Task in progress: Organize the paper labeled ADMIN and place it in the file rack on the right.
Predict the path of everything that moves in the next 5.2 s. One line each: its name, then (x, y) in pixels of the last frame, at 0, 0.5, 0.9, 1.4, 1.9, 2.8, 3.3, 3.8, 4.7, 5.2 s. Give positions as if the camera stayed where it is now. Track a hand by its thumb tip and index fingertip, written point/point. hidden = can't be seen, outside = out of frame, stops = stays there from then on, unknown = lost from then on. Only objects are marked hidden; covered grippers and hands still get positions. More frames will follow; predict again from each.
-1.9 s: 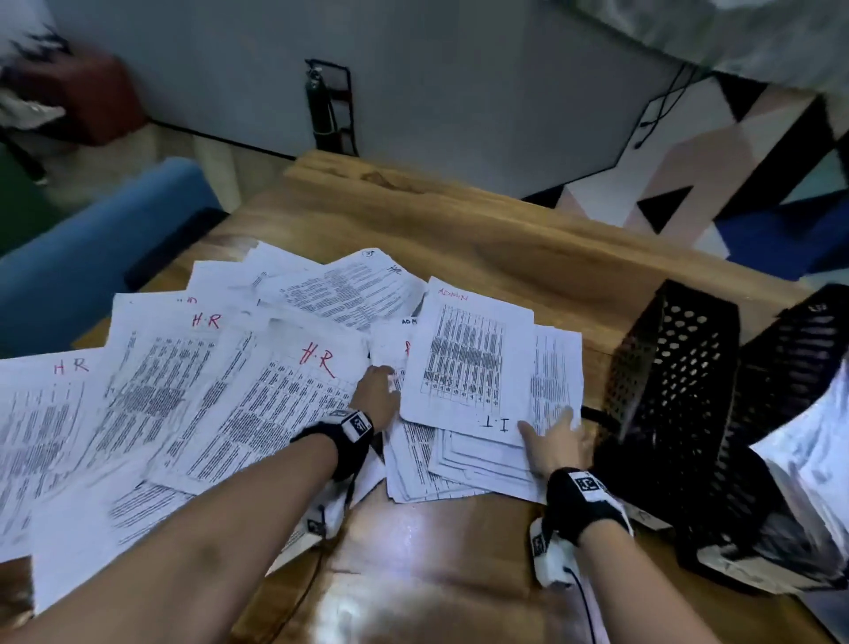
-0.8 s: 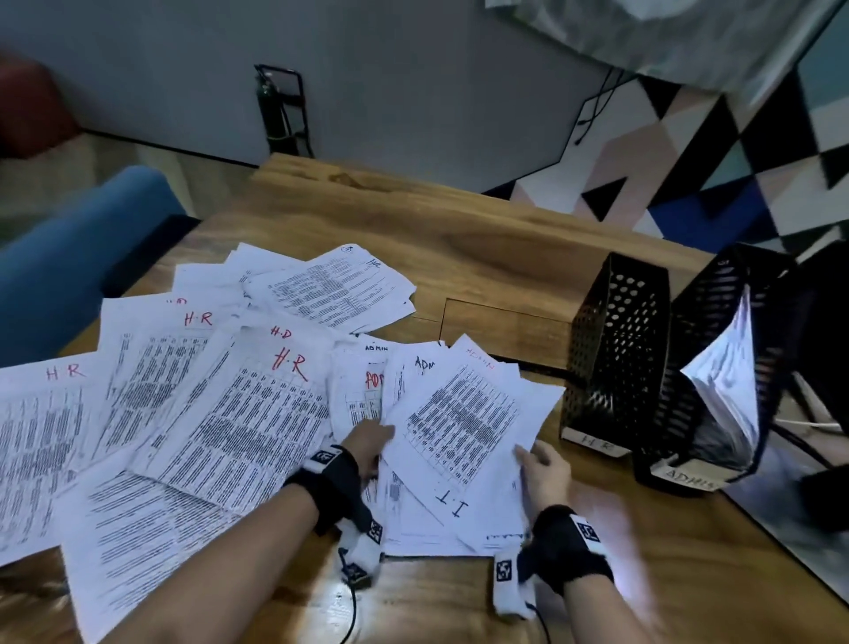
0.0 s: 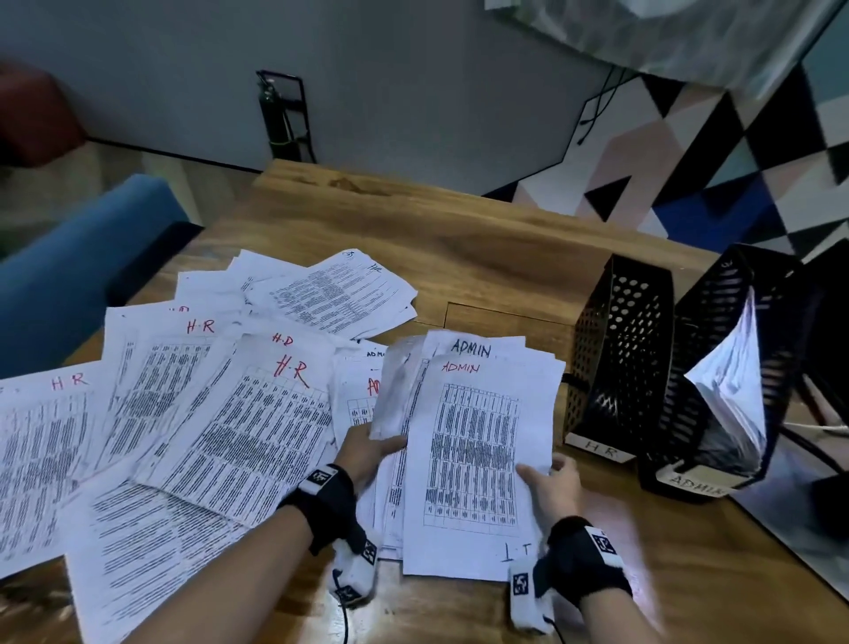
stack of ADMIN papers: (471, 451) (475, 461) (459, 459) (458, 456) (513, 308) (487, 366) outside outside (741, 309) (757, 330)
left hand: (408, 439)/(405, 432) (375, 422)/(370, 416) (361, 404)/(365, 429) (402, 416)/(380, 410) (435, 340)/(436, 311) (440, 335)/(436, 346) (727, 382)/(652, 330) (770, 373)/(721, 365) (731, 351)/(719, 346) (743, 346)/(737, 339)
right hand: (521, 466)/(539, 458) (536, 481)/(539, 471) (508, 470)/(514, 457) (506, 463)/(510, 457) (536, 363)/(544, 359) (546, 408)/(545, 421) outside outside (796, 409)/(783, 356) (775, 425)/(757, 395)

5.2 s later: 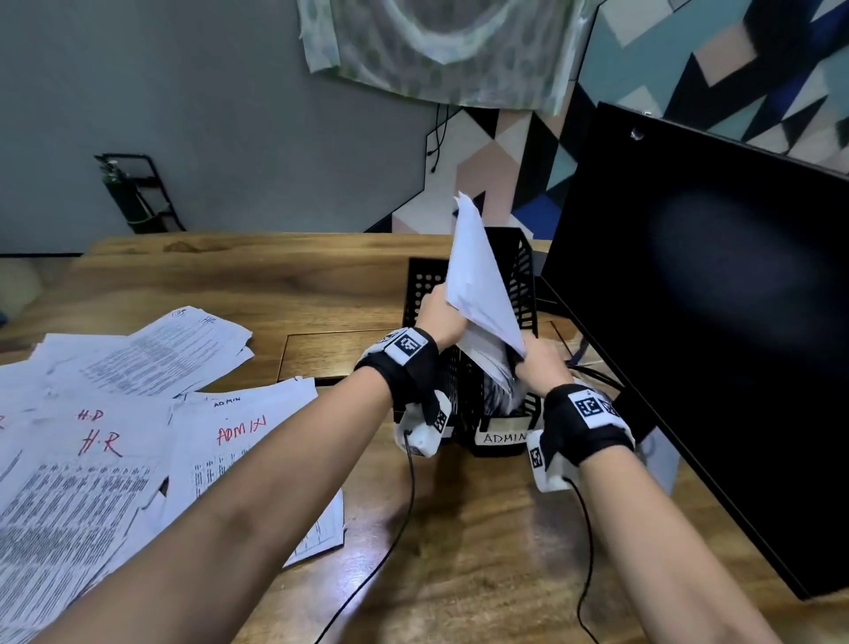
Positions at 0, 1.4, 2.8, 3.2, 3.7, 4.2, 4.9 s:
stack of ADMIN papers: (483, 292) (494, 332) stops
stack of ADMIN papers: (239, 451) (246, 469) (256, 486) (257, 484) (265, 460) (231, 400) (179, 410)
left hand: (462, 307)/(467, 303) (219, 432)/(222, 448) (192, 469)/(197, 492) (212, 468)/(208, 471) (192, 477)/(206, 453) (192, 435)/(155, 386) (168, 399)/(180, 383)
right hand: (525, 365)/(516, 345) (326, 473)/(328, 476) (357, 480)/(362, 475) (321, 485)/(346, 490) (339, 474)/(345, 488) (288, 438)/(303, 425) (254, 422)/(258, 405)

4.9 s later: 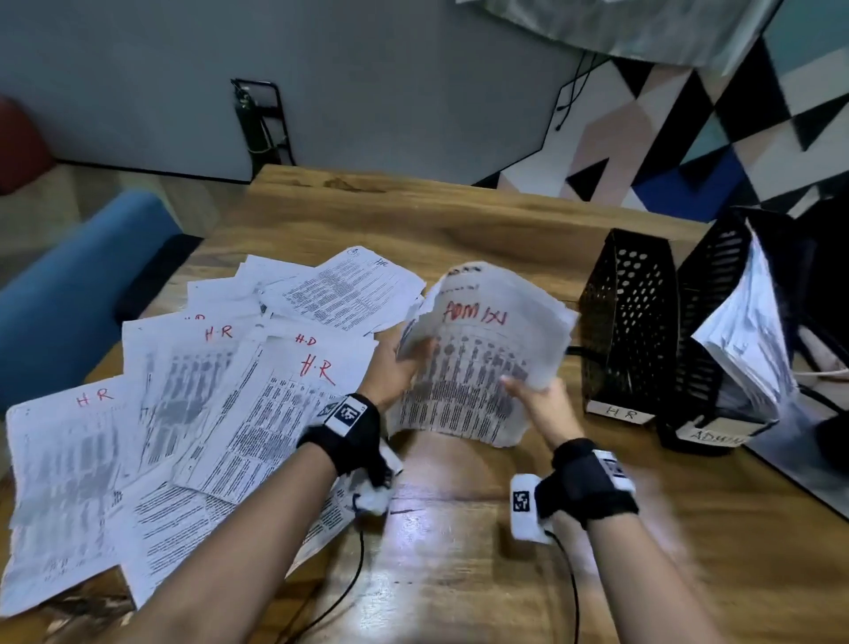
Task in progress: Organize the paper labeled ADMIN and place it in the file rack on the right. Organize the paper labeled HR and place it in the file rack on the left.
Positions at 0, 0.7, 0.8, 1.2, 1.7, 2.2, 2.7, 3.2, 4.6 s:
stack of ADMIN papers: (478, 359) outside outside outside (724, 305) (728, 330) stops
stack of HR papers: (272, 412) (272, 412) (272, 412) (272, 412) (272, 412) (272, 412) (304, 422) (393, 432) (462, 284)
stack of HR papers: (175, 378) (175, 378) (175, 378) (175, 378) (175, 378) (175, 378) (185, 376) (222, 396) (222, 396)
left hand: (436, 343)/(439, 328) (745, 301)/(673, 281) (776, 304)/(694, 288) (767, 291)/(746, 293) (747, 286)/(729, 295) (510, 357)/(505, 345) (261, 436)/(209, 400) (334, 412)/(329, 405) (386, 314)/(381, 286)
right hand: (503, 378)/(504, 362) outside outside outside (736, 386)/(758, 332) (632, 382)/(629, 355) (389, 446)/(401, 416) (426, 421)/(454, 400) (487, 303)/(495, 287)

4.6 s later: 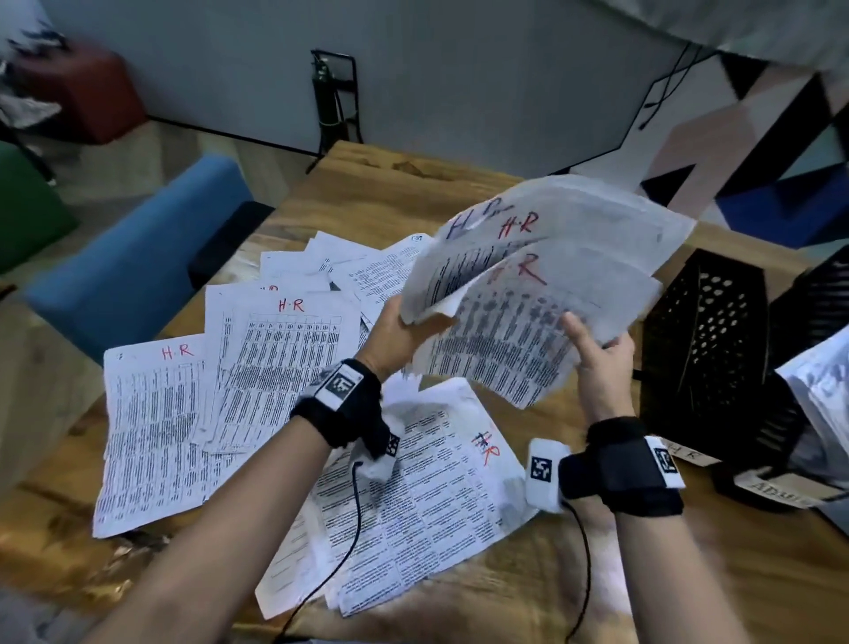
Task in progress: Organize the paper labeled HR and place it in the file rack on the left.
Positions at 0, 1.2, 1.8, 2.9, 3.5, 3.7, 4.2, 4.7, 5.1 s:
stack of HR papers: (531, 292) (831, 290) (687, 343) stops
stack of HR papers: (411, 498) (389, 482) (417, 493) (438, 464) (463, 496) (441, 477) (507, 315) (584, 329) outside
left hand: (452, 316)/(451, 285) (484, 474)/(464, 403) (451, 445)/(424, 405) (389, 415)/(389, 413) (396, 437)/(397, 425) (419, 405)/(410, 405) (432, 329)/(434, 316) (491, 352)/(489, 331) (655, 363)/(595, 324)
right hand: (559, 319)/(571, 303) outside (558, 451)/(577, 453) (515, 411)/(529, 413) (552, 436)/(552, 437) (536, 428)/(536, 433) (540, 353)/(547, 341) (655, 390)/(636, 359) outside

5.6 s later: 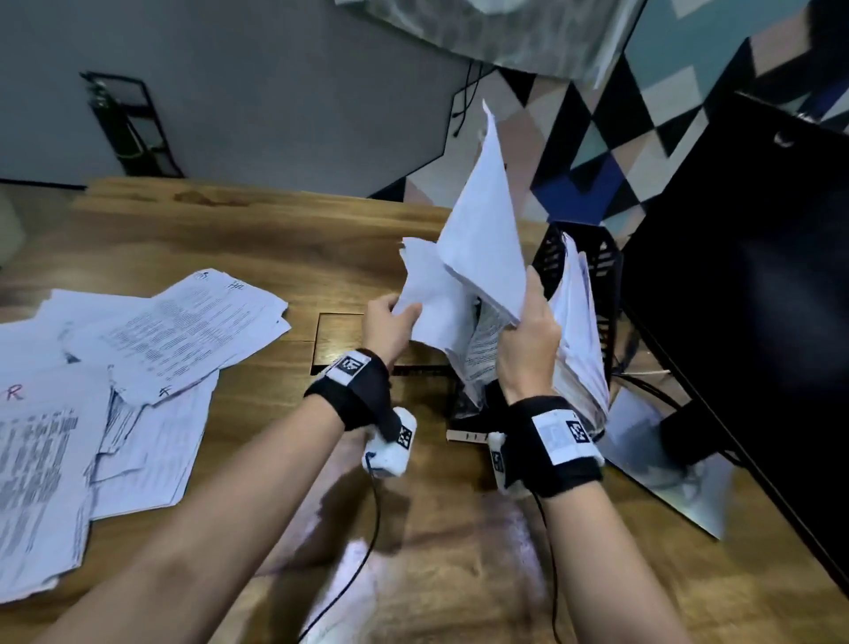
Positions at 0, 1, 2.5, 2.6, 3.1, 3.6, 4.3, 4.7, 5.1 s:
stack of HR papers: (435, 299) (429, 316) hidden hidden hidden hidden hidden hidden hidden
stack of HR papers: (488, 239) (499, 229) (440, 341) stops
stack of HR papers: (40, 471) (40, 471) (29, 472) (40, 475) (152, 475) (267, 480) (292, 495) (292, 504) (293, 507)
left hand: (420, 308)/(418, 316) (404, 316)/(411, 309) outside outside (64, 502)/(27, 457) (86, 487)/(30, 487) (172, 463)/(186, 459) (166, 453)/(190, 448) (175, 481)/(183, 451)
right hand: (521, 324)/(530, 265) (541, 292)/(569, 254) (225, 479)/(229, 456) (196, 475)/(201, 456) (169, 440)/(208, 423) (308, 465)/(320, 465) (336, 462)/(344, 453) (334, 459)/(341, 438) (330, 467)/(337, 442)

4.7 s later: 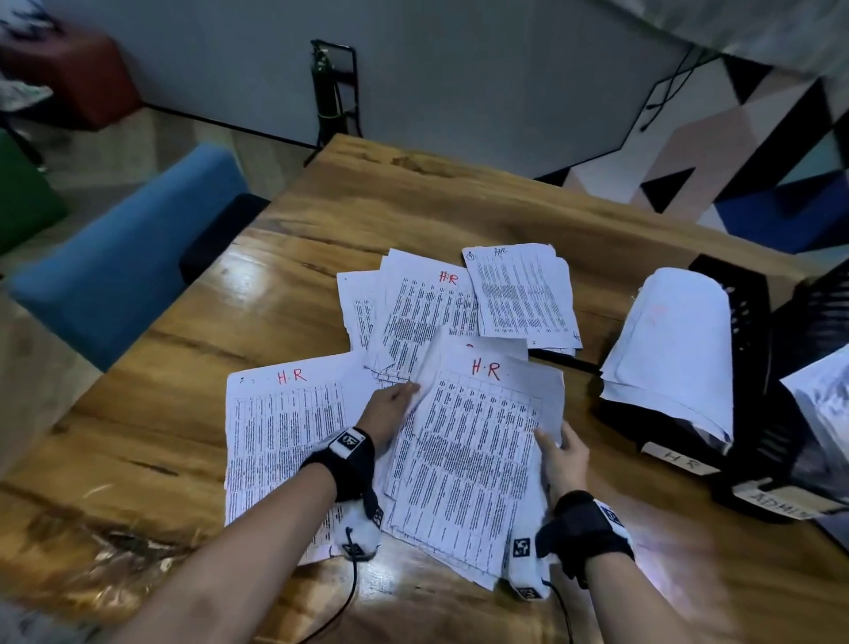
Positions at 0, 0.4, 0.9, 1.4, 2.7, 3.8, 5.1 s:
stack of HR papers: (471, 458) (470, 462) (481, 474) (488, 477) outside (708, 342) (688, 349)
small stack of HR papers: (521, 295) (521, 295) (521, 295) (521, 295) (521, 295) (521, 295) (517, 332)
left hand: (412, 384)/(421, 385) (407, 408)/(410, 385) (446, 412)/(455, 422) (464, 437)/(436, 384) (627, 357)/(590, 320) (670, 321)/(684, 351) (468, 311)/(467, 316)
right hand: (538, 434)/(541, 416) (530, 439)/(537, 418) (535, 444)/(566, 428) (532, 455)/(534, 437) outside (733, 430)/(759, 403) (519, 392)/(516, 380)

